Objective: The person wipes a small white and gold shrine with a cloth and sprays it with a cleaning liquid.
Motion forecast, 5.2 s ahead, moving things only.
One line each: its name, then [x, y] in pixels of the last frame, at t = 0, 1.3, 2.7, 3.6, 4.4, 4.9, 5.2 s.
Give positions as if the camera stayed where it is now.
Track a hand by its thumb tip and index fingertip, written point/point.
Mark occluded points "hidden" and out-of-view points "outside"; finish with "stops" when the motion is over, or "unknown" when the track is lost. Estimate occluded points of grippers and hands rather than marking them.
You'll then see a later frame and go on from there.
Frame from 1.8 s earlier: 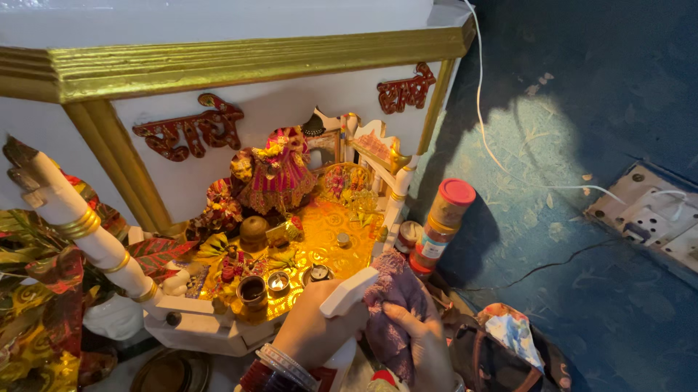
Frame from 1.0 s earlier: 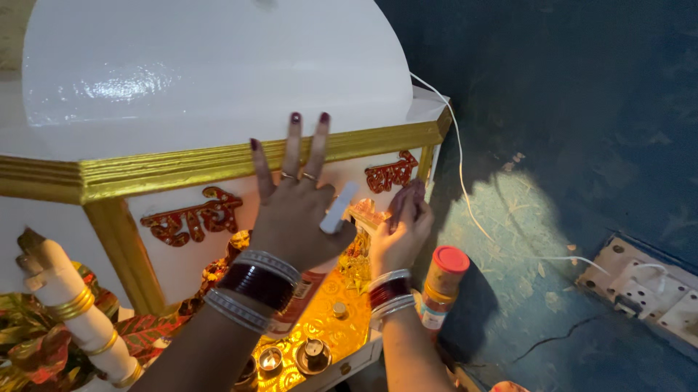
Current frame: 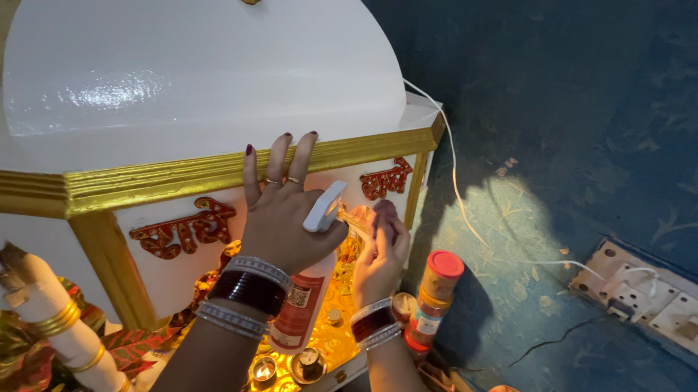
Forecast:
white spray bottle with red label: [308, 278] [302, 272] [298, 279] stops
purple cloth: [383, 218] [385, 225] [363, 217] [380, 215] [361, 226] [368, 223] [358, 216]
left hand: [337, 219]/[319, 213] [329, 221]/[312, 218] [327, 221]/[309, 222] stops
right hand: [374, 237]/[381, 214] [371, 239]/[381, 217] [363, 243]/[362, 216] [377, 236]/[374, 208] [350, 220]/[370, 207] [367, 222]/[378, 207] [352, 225]/[359, 200]

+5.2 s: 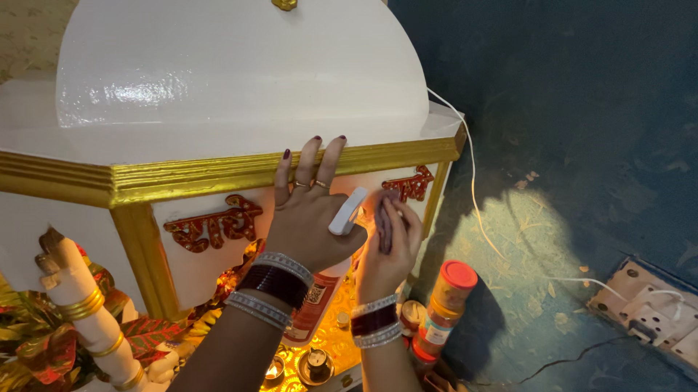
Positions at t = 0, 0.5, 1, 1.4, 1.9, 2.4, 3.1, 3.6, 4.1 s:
purple cloth: [385, 218] [392, 213] [455, 201] [435, 214] [422, 229] [430, 218] [423, 229] [446, 184] [429, 233]
right hand: [378, 227]/[386, 203] [391, 225]/[395, 202] [456, 200]/[460, 180] [437, 208]/[437, 199] [424, 235]/[428, 215] [430, 224]/[442, 194] [424, 239]/[430, 214] [450, 191]/[461, 162] [422, 250]/[433, 217]

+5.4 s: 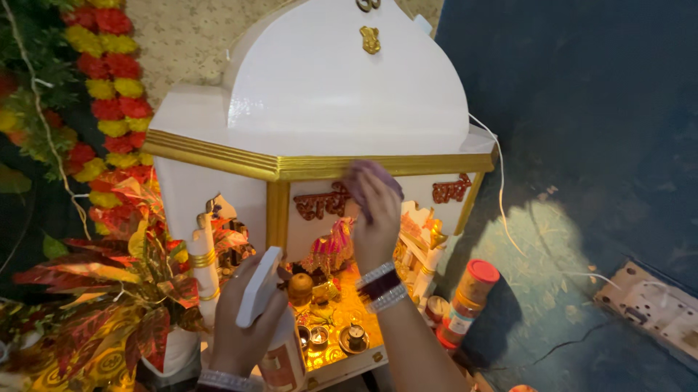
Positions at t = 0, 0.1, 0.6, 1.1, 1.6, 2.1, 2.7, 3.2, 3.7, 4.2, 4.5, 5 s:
white spray bottle with red label: [276, 335] [275, 343] [306, 334] [321, 333] [329, 336] [321, 349] [320, 379] [299, 381] [301, 361] [318, 326] [322, 313] [323, 316]
purple cloth: [371, 185] [408, 198] [393, 208] [396, 206] [384, 215] [373, 272] [356, 313] [374, 327] [417, 249] [397, 193] [366, 201] [405, 197]
left hand: [282, 293]/[279, 263] [279, 300]/[277, 268] [322, 288]/[315, 279] [346, 290]/[339, 279] [352, 295]/[351, 274] [341, 308]/[341, 283] [332, 336]/[344, 314] [317, 340]/[330, 299] [320, 318]/[321, 283] [332, 287]/[334, 256] [338, 273]/[337, 246] [345, 278]/[344, 257]
right hand: [366, 208]/[364, 175] [402, 213]/[407, 182] [396, 218]/[392, 202] [395, 215]/[397, 201] [383, 226]/[382, 212] [385, 257]/[385, 241] [366, 332]/[373, 295] [418, 314]/[384, 302] [415, 248]/[423, 227] [389, 216]/[400, 179] [369, 227]/[360, 198] [404, 203]/[416, 184]

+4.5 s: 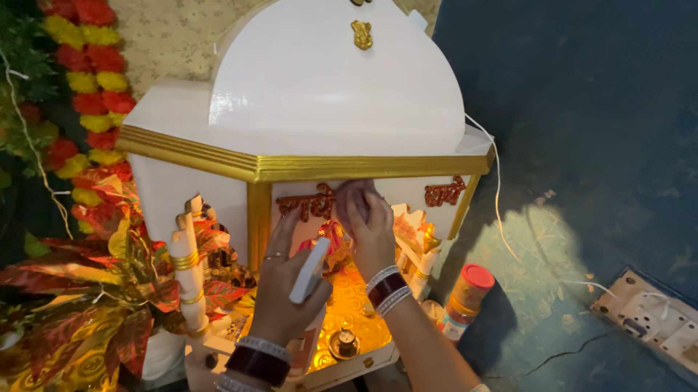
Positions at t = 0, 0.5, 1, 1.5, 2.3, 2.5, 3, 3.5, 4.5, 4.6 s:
white spray bottle with red label: [305, 324] [307, 326] [301, 328] [312, 314] [313, 314] [314, 310] [311, 307] [313, 315] stops
purple cloth: [356, 201] [397, 197] [387, 193] [351, 199] [357, 204] [351, 204] [348, 206] [352, 206] [414, 195] [415, 196]
left hand: [323, 281]/[323, 252] [330, 286]/[330, 263] [325, 288]/[324, 265] [335, 280]/[322, 272] [335, 280]/[325, 271] [334, 276]/[325, 269] [334, 275]/[325, 268] [336, 276]/[327, 270] [338, 275]/[338, 254] [338, 276]/[338, 254]
right hand: [358, 229]/[349, 199] [396, 204]/[409, 184] [383, 214]/[389, 179] [362, 216]/[351, 188] [361, 225]/[353, 194] [360, 222]/[347, 192] [359, 224]/[349, 193] [367, 224]/[355, 197] [412, 213]/[419, 181] [417, 213]/[423, 182]

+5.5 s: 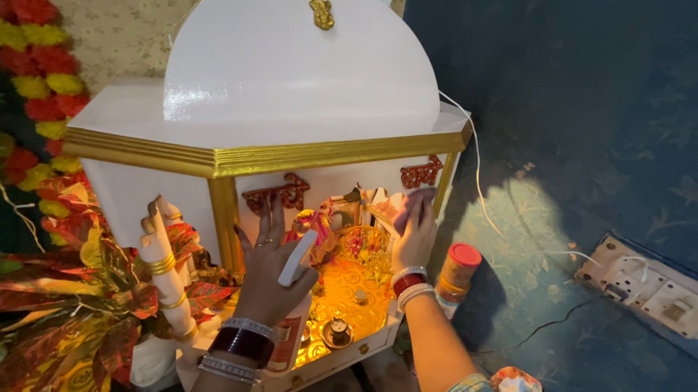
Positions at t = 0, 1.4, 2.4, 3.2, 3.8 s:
white spray bottle with red label: [290, 314] [279, 328] [155, 384] outside outside
purple cloth: [413, 209] [362, 179] [226, 192] [237, 220] [226, 232]
left hand: [313, 269]/[313, 243] [298, 286]/[293, 263] [160, 337]/[155, 306] [152, 355]/[144, 326] [149, 357]/[137, 323]
right hand: [402, 224]/[417, 196] [357, 197]/[365, 172] [231, 224]/[210, 185] [232, 252]/[215, 225] [229, 255]/[203, 232]

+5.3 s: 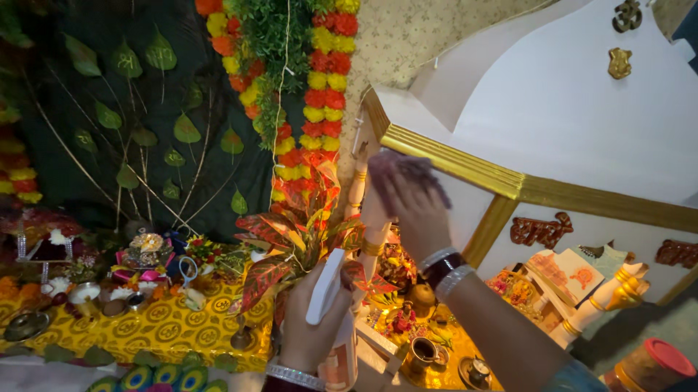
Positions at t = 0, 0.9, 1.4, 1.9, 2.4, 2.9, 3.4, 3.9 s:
white spray bottle with red label: [336, 335] [359, 254] [358, 250] [350, 334] [367, 334] [354, 330] [348, 320] [342, 321]
purple cloth: [404, 181] [434, 379] [423, 364] [388, 184] [392, 175] [382, 170] [372, 166] [444, 197]
left hand: [346, 292]/[343, 267] [369, 202]/[374, 184] [369, 197]/[375, 186] [349, 302]/[343, 277] [365, 295]/[359, 280] [347, 294]/[338, 276] [343, 289]/[334, 272] [333, 289]/[323, 274]
right hand: [403, 212]/[386, 177] [424, 350]/[405, 317] [426, 330]/[418, 294] [384, 214]/[376, 174] [391, 202]/[378, 165] [377, 199]/[364, 165] [363, 200]/[358, 167] [434, 225]/[425, 185]

